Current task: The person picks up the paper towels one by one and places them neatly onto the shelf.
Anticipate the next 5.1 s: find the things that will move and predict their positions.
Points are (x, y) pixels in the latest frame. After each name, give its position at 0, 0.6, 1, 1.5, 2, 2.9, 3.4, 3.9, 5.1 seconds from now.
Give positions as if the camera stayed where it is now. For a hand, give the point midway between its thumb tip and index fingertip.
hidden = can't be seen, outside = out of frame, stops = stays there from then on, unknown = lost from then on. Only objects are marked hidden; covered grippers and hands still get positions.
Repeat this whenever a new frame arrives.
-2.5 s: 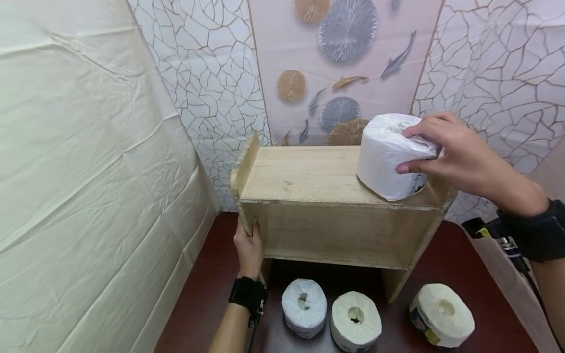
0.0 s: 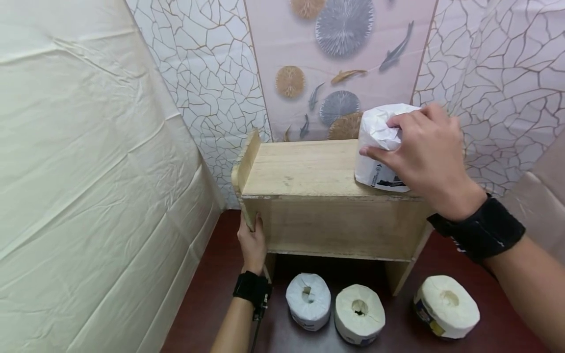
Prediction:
right hand: (381, 142) (379, 144) (384, 141) (408, 132) (409, 143) (406, 145) (411, 142) (406, 141) (394, 142)

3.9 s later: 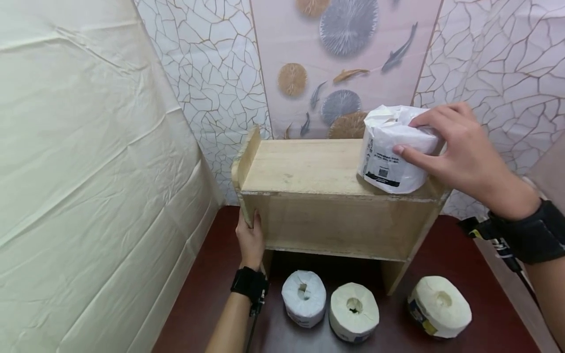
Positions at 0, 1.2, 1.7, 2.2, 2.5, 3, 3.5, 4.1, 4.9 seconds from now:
right hand: (408, 141) (396, 142) (394, 138) (389, 140) (389, 139) (389, 138) (423, 112) (415, 129) (412, 143)

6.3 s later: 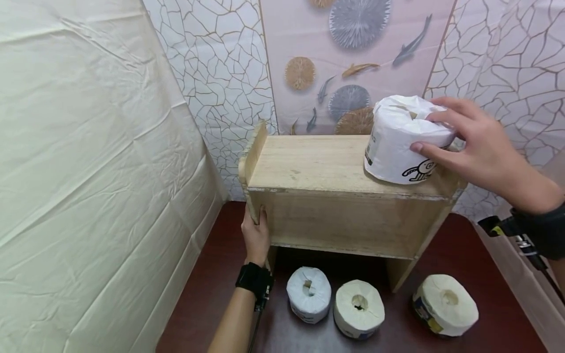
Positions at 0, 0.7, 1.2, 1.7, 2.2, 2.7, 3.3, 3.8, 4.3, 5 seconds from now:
right hand: (422, 135) (425, 140) (418, 141) (413, 142) (411, 143) (410, 140) (441, 126) (462, 141) (450, 164) (436, 188)

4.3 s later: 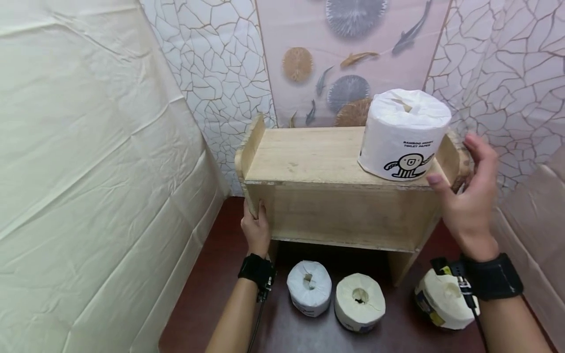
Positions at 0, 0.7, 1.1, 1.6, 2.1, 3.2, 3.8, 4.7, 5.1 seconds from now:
left hand: (264, 196) (263, 196) (263, 196) (263, 196) (266, 202) (286, 259) (305, 285) (313, 296) (324, 297)
right hand: (451, 154) (437, 179) (437, 187) (432, 190) stops

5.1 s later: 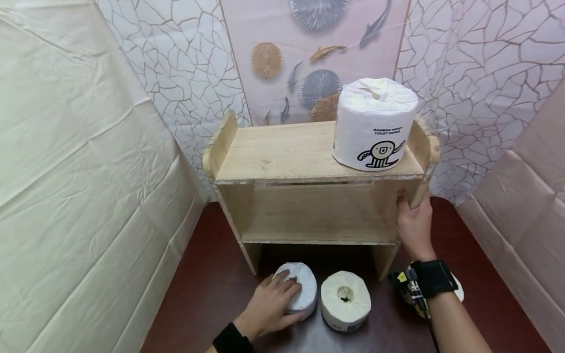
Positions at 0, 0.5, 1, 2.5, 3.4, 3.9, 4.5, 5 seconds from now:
white wrapped paper roll with open core: (295, 290) (294, 290) (293, 290) (286, 288) (268, 277) (261, 270) (257, 263) (256, 255)
left hand: (308, 298) (312, 294) (312, 291) (299, 293) (281, 281) (276, 272) (269, 264) (267, 256)

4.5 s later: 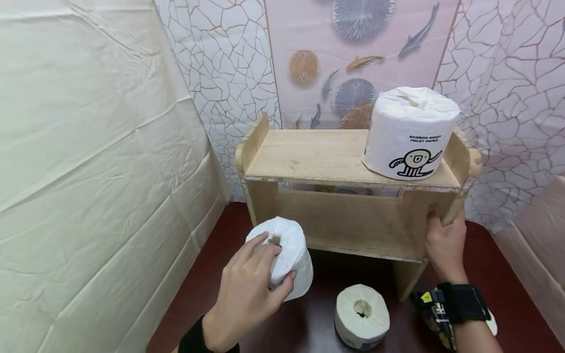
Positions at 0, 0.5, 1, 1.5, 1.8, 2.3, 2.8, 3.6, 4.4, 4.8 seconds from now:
white wrapped paper roll with open core: (280, 259) (280, 250) (276, 235) (276, 218) (274, 201) (272, 182) (274, 167) (285, 134) (288, 126) (288, 130)
left hand: (291, 262) (290, 253) (285, 237) (285, 217) (282, 199) (279, 175) (281, 158) (295, 125) (297, 116) (300, 118)

